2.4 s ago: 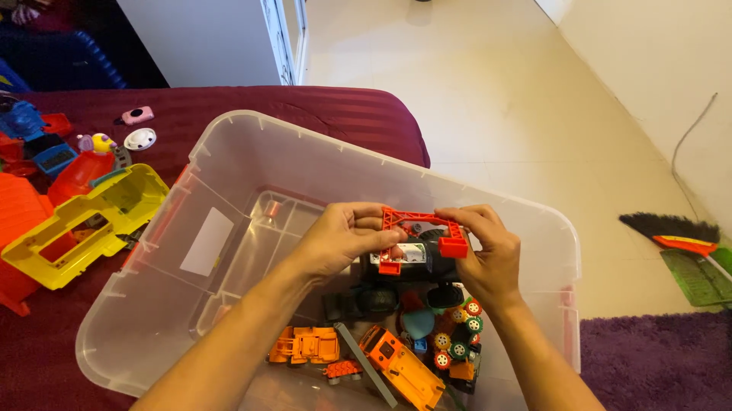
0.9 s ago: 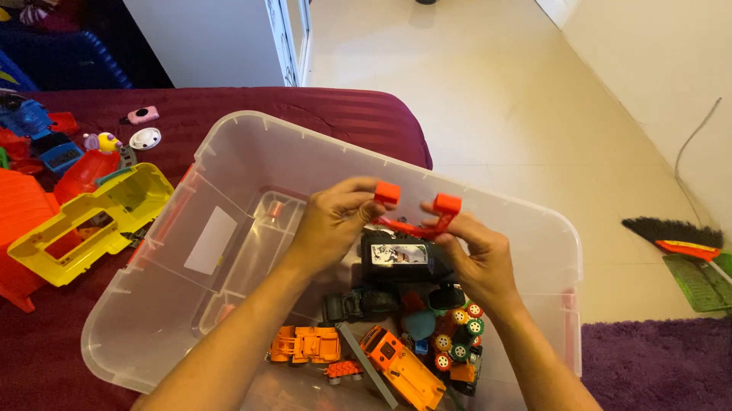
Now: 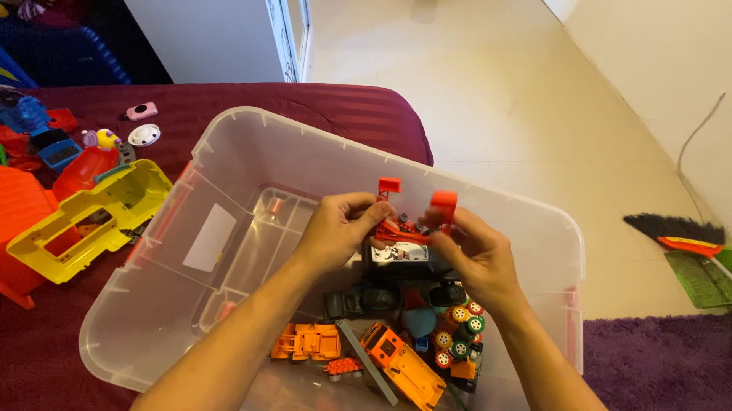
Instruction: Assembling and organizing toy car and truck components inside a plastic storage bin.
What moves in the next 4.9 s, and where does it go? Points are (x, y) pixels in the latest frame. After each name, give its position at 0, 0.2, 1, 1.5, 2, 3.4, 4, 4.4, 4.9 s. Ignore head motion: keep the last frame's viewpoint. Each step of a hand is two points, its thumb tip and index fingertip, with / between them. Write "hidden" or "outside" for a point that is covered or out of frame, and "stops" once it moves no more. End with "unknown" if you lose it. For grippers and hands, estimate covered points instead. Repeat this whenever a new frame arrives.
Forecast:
red plastic truss frame: (412, 226) (425, 224) (435, 227) (440, 231) (423, 226) (423, 232) (405, 284) (417, 285) (392, 276)
left hand: (385, 207)/(394, 211) (398, 220)/(402, 197) (418, 236)/(424, 212) (409, 225)/(413, 206) (399, 212)/(404, 190) (401, 223)/(407, 211) (415, 260)/(394, 295) (428, 247)/(400, 282) (394, 208)/(368, 237)
right hand: (435, 238)/(428, 214) (453, 216)/(439, 206) (457, 216)/(450, 196) (461, 214)/(457, 198) (452, 222)/(442, 203) (447, 221)/(434, 210) (437, 248)/(451, 289) (443, 220)/(459, 257) (390, 301)/(421, 322)

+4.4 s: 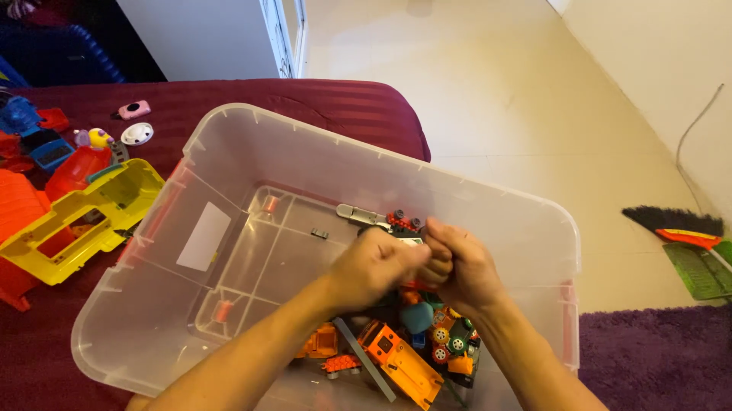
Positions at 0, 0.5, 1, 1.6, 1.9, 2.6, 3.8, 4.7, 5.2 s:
red plastic truss frame: (412, 284) (386, 275) (422, 273) (391, 271) (426, 270) hidden (410, 240) (407, 230) (412, 207)
left hand: (422, 246)/(394, 281) (388, 207)/(362, 236) (447, 323)/(408, 332) (384, 201)/(360, 233) (451, 320)/(413, 328) (434, 274)/(399, 298) (401, 247)/(405, 223) (394, 273)/(382, 212) (400, 229)/(378, 164)
right hand: (437, 218)/(454, 255) (384, 302)/(416, 322) (452, 207)/(468, 245) (409, 291)/(449, 304) (466, 204)/(480, 248) (452, 249)/(469, 288) (421, 233)/(419, 235) (438, 228)/(440, 216) (440, 225)/(439, 202)

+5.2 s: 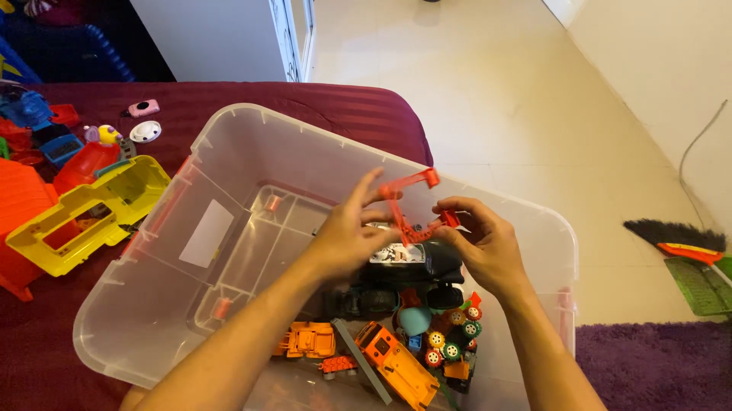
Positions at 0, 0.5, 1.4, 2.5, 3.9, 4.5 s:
red plastic truss frame: (413, 210) (403, 225) (402, 227) (413, 215) (405, 245) (397, 250)
left hand: (400, 231)/(381, 167) (387, 224)/(393, 180) (382, 220)/(393, 182) (378, 210)/(395, 198) (397, 289)/(408, 197) (396, 279)/(398, 219)
right hand: (439, 229)/(440, 206) (409, 278)/(432, 191) (413, 262)/(430, 206) (427, 247)/(445, 202) (406, 275)/(419, 212) (402, 281)/(409, 218)

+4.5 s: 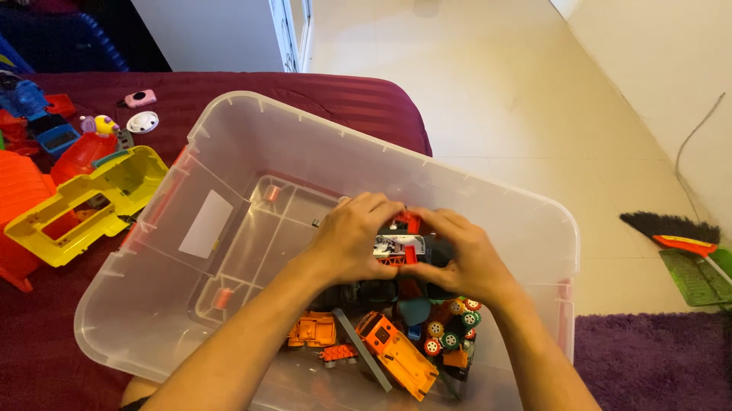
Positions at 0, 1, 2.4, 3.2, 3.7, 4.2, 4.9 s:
red plastic truss frame: (399, 240) (344, 249) (344, 249) (344, 249) (344, 249) hidden hidden
orange toy watch with green lid: hidden outside outside (390, 195) (406, 192) (413, 213) (407, 212)
left hand: (399, 268)/(401, 208) (28, 294)/outside (38, 395)/outside (361, 132)/(358, 113) (385, 197)/(397, 207) (407, 220)/(405, 204) (380, 236)/(374, 224)
right hand: (406, 270)/(412, 208) (60, 376)/(14, 354) outside (422, 183)/(414, 203) (424, 201)/(419, 193) (416, 219)/(409, 206) (417, 227)/(422, 210)

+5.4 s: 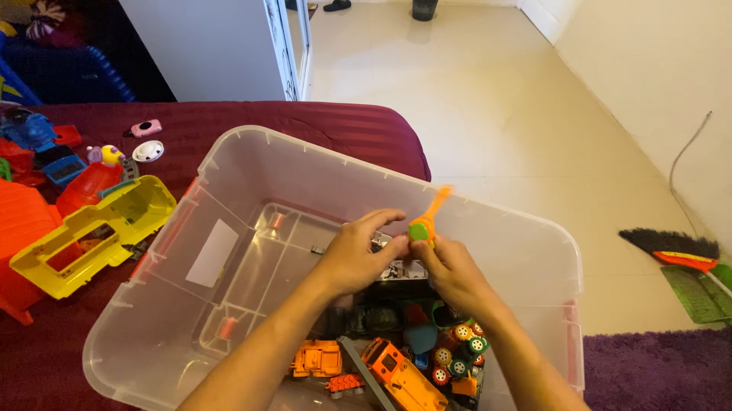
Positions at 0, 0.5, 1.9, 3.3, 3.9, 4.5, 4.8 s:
orange toy watch with green lid: (421, 229) (412, 240) (416, 241) (414, 237) (413, 232) (415, 243) (416, 251)
left hand: (399, 240)/(397, 212) (402, 235)/(405, 209) (416, 259)/(420, 214) (414, 250)/(407, 227) (399, 230)/(399, 219) (404, 237)/(404, 229) (411, 245)/(409, 230)
right hand: (413, 245)/(407, 255) (426, 249)/(420, 244) (427, 259)/(434, 232) (426, 266)/(438, 261) (421, 267)/(420, 240) (423, 266)/(426, 235) (440, 246)/(431, 236)

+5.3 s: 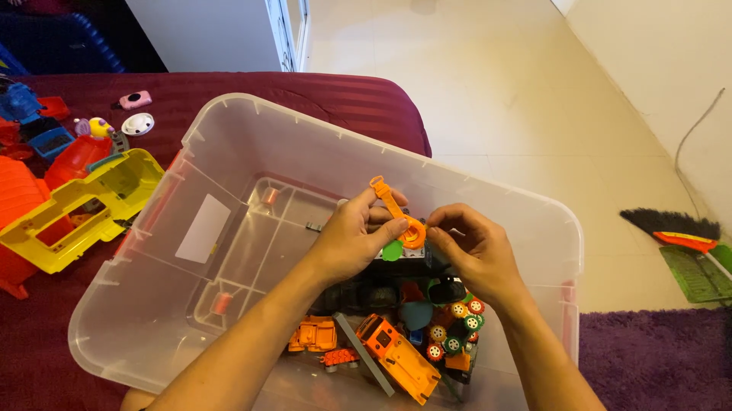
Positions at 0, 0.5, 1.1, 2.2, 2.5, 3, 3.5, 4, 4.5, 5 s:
left hand: (405, 224)/(403, 205) (406, 227)/(407, 208) (394, 209)/(393, 203) (412, 238)/(413, 212) (413, 239)/(416, 218) (413, 240)/(417, 217) (414, 237)/(417, 214) (412, 239)/(414, 215) (393, 202)/(403, 203) (393, 206)/(402, 205)
right hand: (432, 234)/(430, 224) (430, 228)/(430, 226) (408, 246)/(420, 210) (427, 243)/(435, 227) (426, 246)/(433, 230) (425, 243)/(432, 229) (429, 246)/(432, 227) (427, 239)/(429, 222) (419, 237)/(420, 226) (413, 240)/(415, 228)

